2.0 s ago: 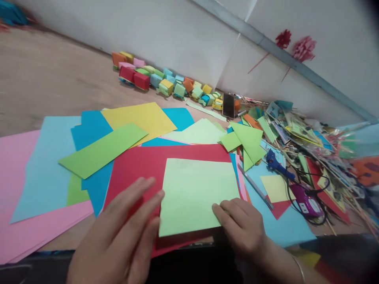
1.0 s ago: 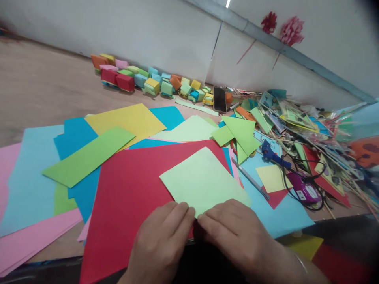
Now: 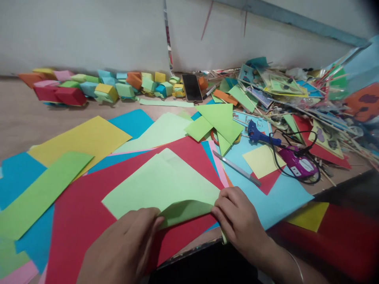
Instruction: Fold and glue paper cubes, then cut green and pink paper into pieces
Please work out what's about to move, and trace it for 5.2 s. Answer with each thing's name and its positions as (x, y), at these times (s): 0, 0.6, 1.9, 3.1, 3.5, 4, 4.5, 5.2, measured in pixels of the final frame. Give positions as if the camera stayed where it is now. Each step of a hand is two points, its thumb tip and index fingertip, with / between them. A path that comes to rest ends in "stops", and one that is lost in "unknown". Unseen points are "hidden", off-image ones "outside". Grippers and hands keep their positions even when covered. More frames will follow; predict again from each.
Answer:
light green paper sheet: (166, 189) (172, 192) (173, 191) stops
left hand: (159, 219)/(153, 230) (159, 203)/(153, 218) (159, 198)/(154, 213) (163, 196)/(156, 215) (163, 195)/(157, 205) (163, 198)/(154, 214) (153, 208)/(159, 202) (154, 225)/(161, 224)
right hand: (216, 204)/(216, 213) (219, 201)/(221, 217) (218, 196)/(222, 213) (220, 193)/(223, 212) (218, 200)/(216, 214) (219, 203)/(211, 207) (220, 201)/(212, 204) (219, 200)/(215, 211)

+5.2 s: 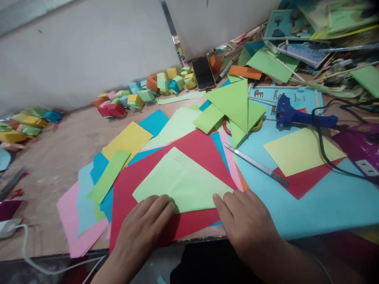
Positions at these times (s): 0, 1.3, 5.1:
light green paper sheet: (181, 183) (171, 185) (163, 193)
left hand: (164, 211)/(172, 210) (176, 244)/(171, 215) (153, 211)/(143, 192)
right hand: (222, 198)/(220, 209) (212, 217)/(215, 201) (224, 196)/(229, 204)

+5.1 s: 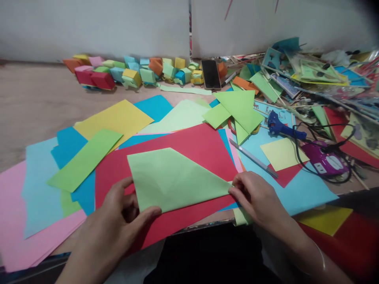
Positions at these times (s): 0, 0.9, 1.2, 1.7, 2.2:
light green paper sheet: (169, 181) (174, 181) (175, 180) (177, 180) (185, 178)
left hand: (156, 200)/(137, 180) (229, 239)/(217, 186) (226, 236)/(220, 188) unknown
right hand: (232, 184)/(236, 191) (229, 192)/(224, 194) (232, 206)/(220, 193) (249, 201)/(238, 189) (246, 200)/(237, 190)

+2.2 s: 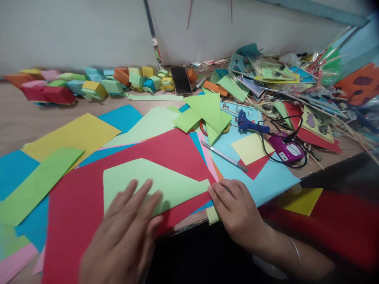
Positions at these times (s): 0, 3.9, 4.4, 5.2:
light green paper sheet: (148, 187) (130, 232) (138, 199) (145, 198)
right hand: (216, 198)/(208, 190) (206, 194)/(211, 202) (204, 190)/(210, 197) (213, 199)/(206, 196)

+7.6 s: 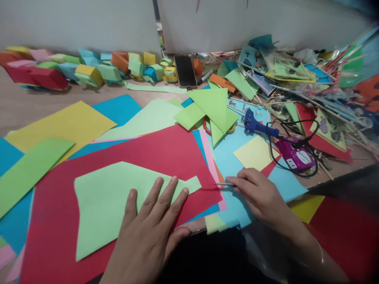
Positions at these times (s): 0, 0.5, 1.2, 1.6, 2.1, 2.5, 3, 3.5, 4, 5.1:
light green paper sheet: (121, 201) (120, 203) (120, 203) (119, 203) (121, 200) (120, 199) (124, 198) (125, 195) (132, 197) (139, 186)
silver craft knife: (226, 185) (218, 184) (213, 189) (207, 193) (202, 196) (192, 203) (188, 206) (174, 215) (168, 218) (156, 216)
left hand: (186, 222)/(187, 191) (184, 219)/(190, 192) (189, 221)/(190, 193) (189, 222)/(190, 192) (172, 244)/(174, 204) (171, 245)/(173, 205) (151, 250)/(158, 215) (149, 255)/(155, 218) (125, 264)/(134, 232) (125, 268)/(129, 223)
right hand: (238, 186)/(225, 180) (231, 183)/(219, 179) (225, 189)/(217, 190) (217, 197)/(210, 194) (219, 198)/(204, 192) (209, 206)/(196, 198) (210, 206)/(193, 202) (192, 216)/(179, 211) (189, 217)/(174, 213) (178, 213)/(165, 209)

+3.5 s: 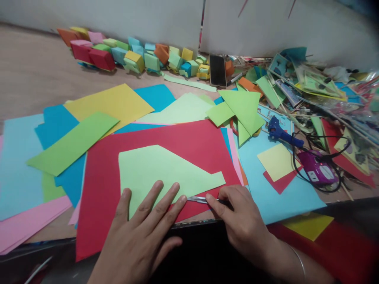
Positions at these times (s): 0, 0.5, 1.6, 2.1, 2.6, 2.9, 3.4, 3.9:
light green paper sheet: (160, 174) (163, 178) (173, 168) (169, 169) (170, 168) (168, 170) (167, 169) (184, 188)
silver craft knife: (204, 200) (199, 202) (190, 197) (175, 205) (163, 221) (245, 164) (251, 168) (257, 171)
left hand: (177, 231)/(184, 200) (156, 234)/(165, 208) (161, 236)/(163, 199) (151, 237)/(153, 198) (144, 274)/(153, 202) (154, 220)/(154, 201) (158, 214)/(155, 198) (162, 224)/(165, 223)
right hand: (219, 205)/(207, 198) (216, 205)/(202, 199) (207, 199)/(195, 194) (193, 207)/(179, 200) (184, 221)/(170, 214) (257, 171)/(247, 160) (209, 152)/(209, 158) (223, 217)/(214, 213)

